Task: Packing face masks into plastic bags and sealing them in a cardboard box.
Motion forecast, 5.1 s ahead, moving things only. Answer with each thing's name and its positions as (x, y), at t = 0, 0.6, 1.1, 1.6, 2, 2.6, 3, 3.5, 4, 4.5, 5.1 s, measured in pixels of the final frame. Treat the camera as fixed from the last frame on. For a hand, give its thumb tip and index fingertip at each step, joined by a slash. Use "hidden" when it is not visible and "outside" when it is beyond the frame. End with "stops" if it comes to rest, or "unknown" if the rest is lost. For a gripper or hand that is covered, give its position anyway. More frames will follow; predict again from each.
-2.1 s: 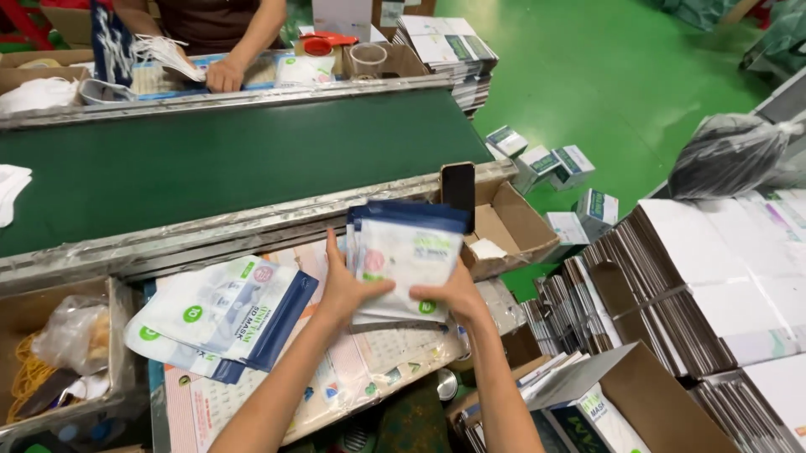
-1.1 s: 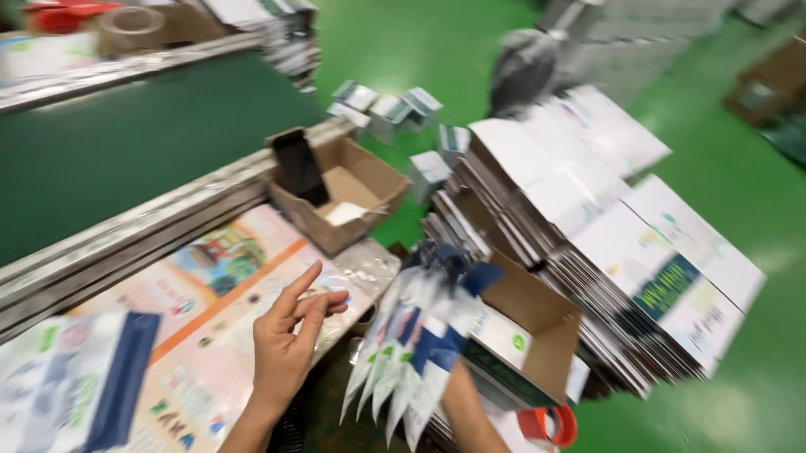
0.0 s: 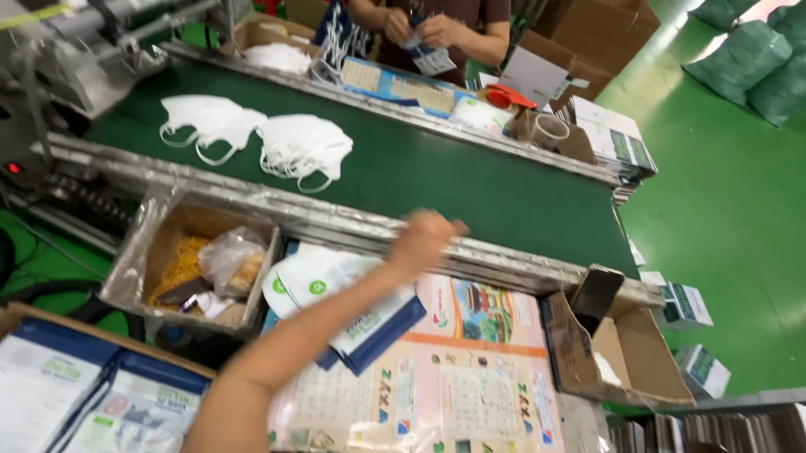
stack of white face masks: (304, 147) (346, 126) (500, 431) (569, 402) (562, 398) (562, 398) (569, 400) (543, 382) (538, 385) (515, 383) (493, 386)
left hand: (461, 234)/(449, 237) (335, 156)/(329, 147) (423, 323)/(436, 315) (417, 342)/(449, 369) (440, 365)/(460, 376) (443, 370)/(471, 377) (411, 386)/(429, 372) (174, 405)/(169, 379) (226, 418)/(174, 385) (211, 391)/(188, 357) (392, 401)/(409, 381)

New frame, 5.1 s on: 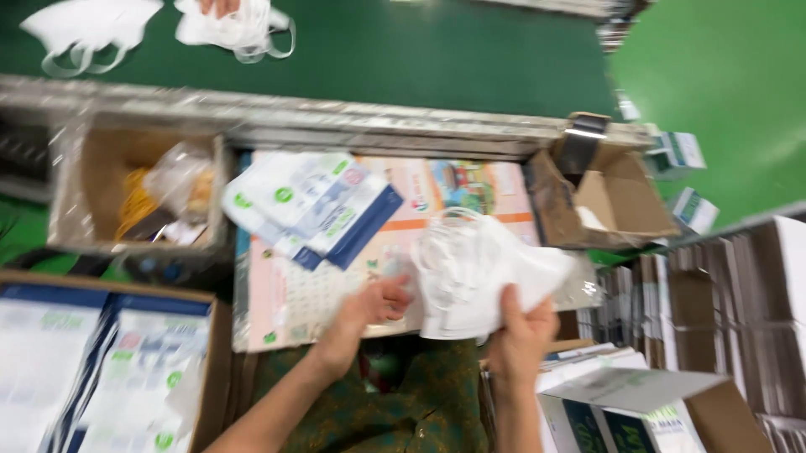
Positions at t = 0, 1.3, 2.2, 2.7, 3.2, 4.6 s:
stack of white face masks: (485, 274) (470, 276) (454, 318) (485, 271) (446, 260) (476, 302)
white and blue mask bag: (321, 204) (321, 204) (321, 204) (318, 202) (342, 203) (488, 294)
left hand: (384, 299)/(400, 280) (431, 316)/(418, 249) (445, 326)/(464, 312) (383, 223)/(375, 211) (389, 226)/(390, 222) (507, 287)/(512, 273)
right hand: (508, 287)/(522, 263) (459, 294)/(472, 261) (438, 302)/(464, 250) (461, 286)/(480, 265) (435, 284)/(452, 256) (530, 299)/(536, 277)

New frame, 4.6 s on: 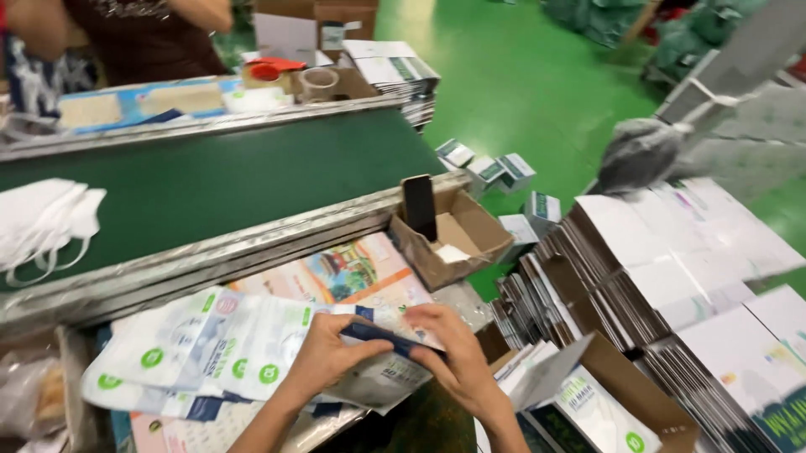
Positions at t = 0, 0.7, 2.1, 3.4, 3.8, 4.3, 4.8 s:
white printed cardboard box: (602, 405) (602, 405) (590, 411) (576, 441) (582, 440) (569, 437) (559, 448)
stack of white face masks: (375, 375) (369, 301) (376, 280) stops
white and blue mask bag: (375, 365) (366, 292) (372, 276) stops
orange tape dispenser: hidden hidden (662, 437) (629, 435) (628, 433) (629, 438) (626, 450)
left hand: (387, 350)/(388, 336) (353, 248)/(325, 235) (571, 368)/(539, 329) (605, 359)/(581, 374) (609, 363)/(593, 374) (590, 370)/(574, 356) (557, 372)/(536, 371)
right hand: (407, 353)/(402, 331) (436, 331)/(453, 311) (605, 432)/(616, 412) outside outside outside outside

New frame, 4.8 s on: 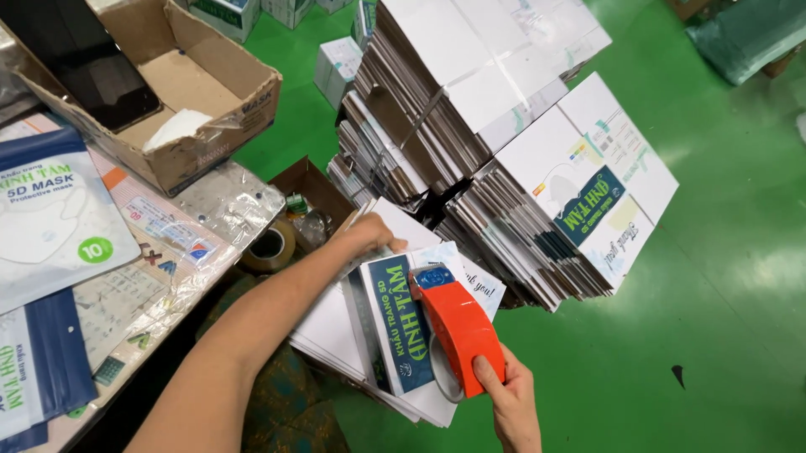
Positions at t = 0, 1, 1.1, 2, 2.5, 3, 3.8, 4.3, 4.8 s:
white printed cardboard box: (413, 321) (413, 316) (414, 301) (380, 289) hidden hidden outside stops
orange tape dispenser: (458, 331) (467, 360) (474, 433) (513, 438) (539, 441) (530, 424) (546, 428) stops
white printed cardboard box: (334, 330) (334, 330) (334, 330) (334, 330) (334, 330) (430, 315) (439, 308) (443, 287) (409, 298)
left hand: (407, 246)/(389, 247) (396, 272)/(396, 256) (390, 261)/(389, 247) (379, 346)/(423, 307) (422, 324)/(465, 276) (382, 337)/(419, 313) (439, 349)/(434, 308) (412, 262)/(411, 257) (399, 321)/(390, 275)
right hand: (481, 360)/(473, 340) (483, 381)/(472, 359) outside/(486, 432) unknown

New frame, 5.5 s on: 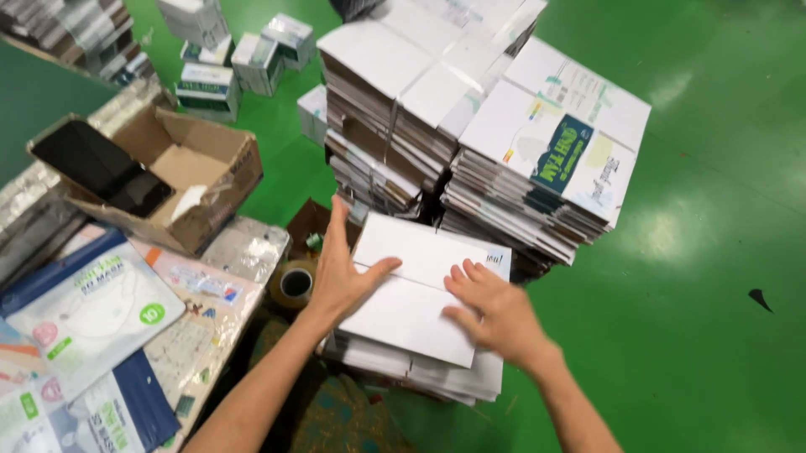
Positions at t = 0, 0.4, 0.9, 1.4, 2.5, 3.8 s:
orange tape dispenser: (490, 320) (488, 319) (536, 253) (415, 264) (410, 269) (531, 317)
white printed cardboard box: (413, 289) (409, 291) (405, 292) (403, 304) (407, 307) (421, 290)
left hand: (398, 265)/(335, 199) (388, 257)/(352, 214) (386, 259)/(355, 216) (346, 242)/(360, 239) (347, 255)/(354, 250) (365, 298)/(390, 262)
right hand: (450, 301)/(451, 269) (464, 335)/(459, 324) (560, 287)/(553, 271) (469, 262)/(450, 246) (448, 258)/(433, 253) (540, 322)/(551, 314)

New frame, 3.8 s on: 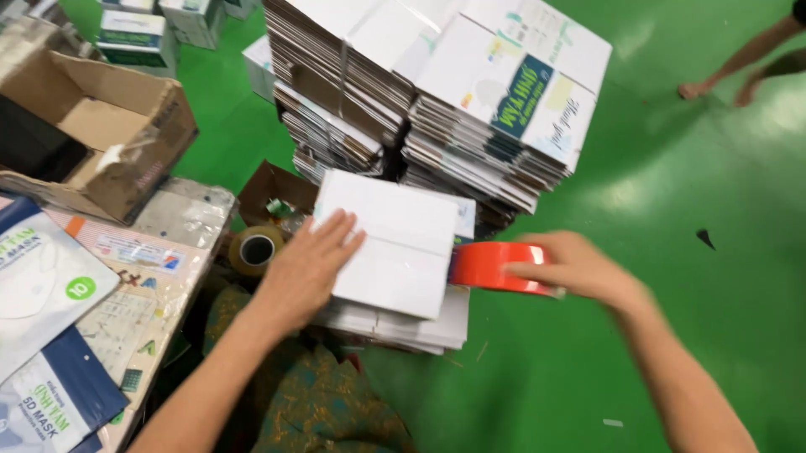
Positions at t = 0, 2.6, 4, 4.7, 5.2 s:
white and blue mask bag: (53, 393) (53, 393) (53, 393) (43, 435) outside
stack of white face masks: hidden outside (121, 392) (157, 314) (105, 384)
left hand: (328, 259)/(352, 220) outside (88, 429)/(30, 403) (67, 414)/(27, 418) outside
right hand: (509, 273)/(520, 265) (156, 351)/(128, 268) (142, 385)/(122, 342) (140, 353)/(140, 320) (96, 429)/(104, 373)

